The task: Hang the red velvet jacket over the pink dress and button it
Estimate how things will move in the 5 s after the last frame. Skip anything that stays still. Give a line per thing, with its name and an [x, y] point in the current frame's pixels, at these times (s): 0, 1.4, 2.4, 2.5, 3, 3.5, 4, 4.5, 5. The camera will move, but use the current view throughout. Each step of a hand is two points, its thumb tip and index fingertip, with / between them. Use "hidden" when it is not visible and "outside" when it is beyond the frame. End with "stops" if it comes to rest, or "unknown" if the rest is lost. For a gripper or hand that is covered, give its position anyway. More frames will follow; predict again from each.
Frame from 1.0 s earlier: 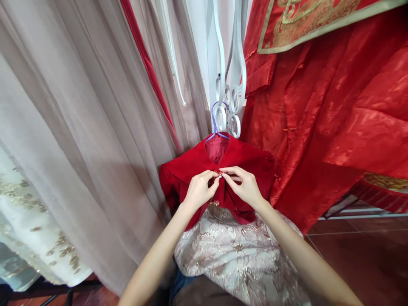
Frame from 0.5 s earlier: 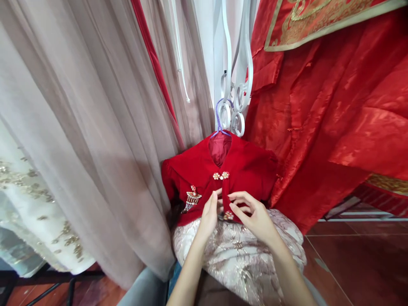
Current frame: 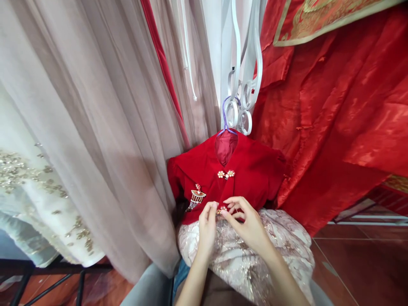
left hand: [216, 205]/[220, 210] [200, 193]/[199, 191] [203, 201]/[200, 200] [207, 205]/[204, 205] [199, 211]/[197, 207] [202, 210]/[202, 209] [204, 214]/[204, 211] [205, 216]/[203, 210] [205, 212]/[205, 210]
right hand: [224, 211]/[225, 204] [208, 195]/[203, 192] [217, 203]/[213, 201] [221, 213]/[221, 208] [217, 215]/[219, 212] [217, 215]/[218, 214] [213, 221]/[205, 214] [209, 212]/[203, 200] [209, 209]/[205, 197]

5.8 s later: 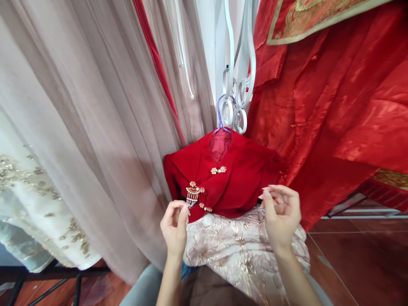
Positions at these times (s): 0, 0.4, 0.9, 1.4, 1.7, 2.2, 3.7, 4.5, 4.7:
left hand: [185, 205]/[187, 207] [205, 214]/[205, 207] [207, 210]/[206, 211] [207, 212]/[205, 213] [197, 199]/[196, 196] [199, 189]/[197, 188] [224, 173]/[219, 170] stops
right hand: [266, 192]/[273, 189] [217, 211]/[213, 208] [212, 213]/[212, 210] [209, 211]/[211, 211] [212, 218]/[214, 216] [216, 227]/[217, 221] [224, 229]/[225, 225] stops

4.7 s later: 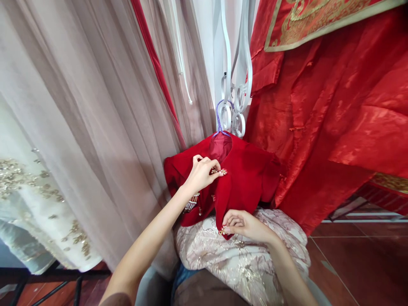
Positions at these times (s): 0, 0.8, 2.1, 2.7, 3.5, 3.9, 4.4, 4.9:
red velvet jacket: [222, 180] [220, 180] [215, 163] [212, 169] [216, 172] stops
pink brocade dress: [240, 253] [240, 253] [240, 253] [234, 227] [236, 232] stops
purple wire hanger: [220, 130] [220, 130] [220, 130] [220, 130] [220, 130] [220, 130] [224, 139] [220, 138]
left hand: [224, 174]/[219, 172] [209, 172]/[207, 174] [167, 154]/[168, 156] [167, 163]/[179, 164] [172, 158]/[174, 156] [174, 185]/[176, 188] [200, 160]/[197, 164] [192, 158]/[189, 162]
right hand: [223, 232]/[224, 228] [220, 179]/[217, 160] [253, 154]/[259, 164] [265, 154]/[262, 153] [270, 152]/[270, 152] [285, 169]/[286, 171] [286, 165]/[289, 166] [292, 160]/[294, 161]

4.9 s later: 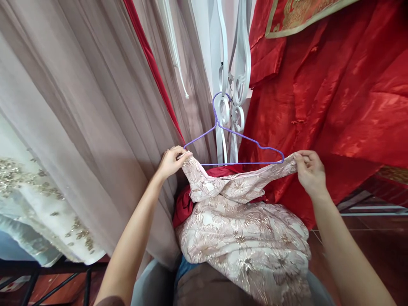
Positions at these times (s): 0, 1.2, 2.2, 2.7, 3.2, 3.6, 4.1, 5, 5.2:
red velvet jacket: [217, 172] [217, 172] [217, 172] [179, 205] [179, 205] [180, 198] [221, 156] [222, 171] [223, 170]
pink brocade dress: [238, 228] [234, 227] [233, 229] [237, 255] stops
left hand: [191, 154]/[188, 158] [161, 165]/[163, 168] [172, 147]/[179, 153] [197, 175]/[195, 172] [196, 177]/[194, 175] [185, 179]/[183, 177] [173, 137]/[173, 143] [216, 170]/[214, 166] [218, 176]/[210, 167]
right hand: [293, 154]/[296, 155] [261, 148]/[259, 148] [277, 144]/[262, 154] unknown

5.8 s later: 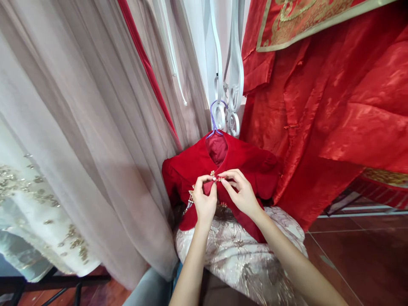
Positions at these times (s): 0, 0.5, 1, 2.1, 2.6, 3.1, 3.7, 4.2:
left hand: [213, 183]/[213, 180] [218, 180]/[217, 182] [217, 182]/[220, 180] [209, 192]/[223, 194] [215, 207]/[214, 205] [201, 194]/[192, 193] [199, 194]/[194, 194] [206, 201]/[205, 197]
right hand: [224, 181]/[219, 178] [226, 178]/[218, 175] [224, 177]/[217, 173] [233, 209]/[232, 201] [217, 211]/[221, 206] [217, 212]/[218, 200] [212, 203]/[210, 193] [212, 201]/[212, 194]

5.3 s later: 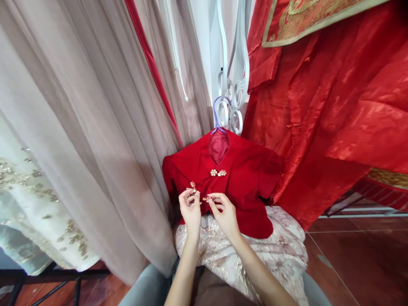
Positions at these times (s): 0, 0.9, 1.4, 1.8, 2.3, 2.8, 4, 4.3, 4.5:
left hand: [198, 192]/[191, 192] [197, 192]/[195, 188] [199, 191]/[199, 186] [199, 190]/[199, 188] [182, 192]/[179, 192] [169, 196]/[175, 197] [195, 206]/[195, 203] [198, 209]/[195, 207] [198, 209]/[196, 206]
right hand: [211, 200]/[208, 197] [200, 189]/[198, 187] [201, 188]/[199, 181] [202, 190]/[197, 182] [217, 192]/[214, 190] [250, 191]/[249, 192] [208, 210]/[209, 211] [210, 212]/[208, 212] [210, 215]/[204, 216]

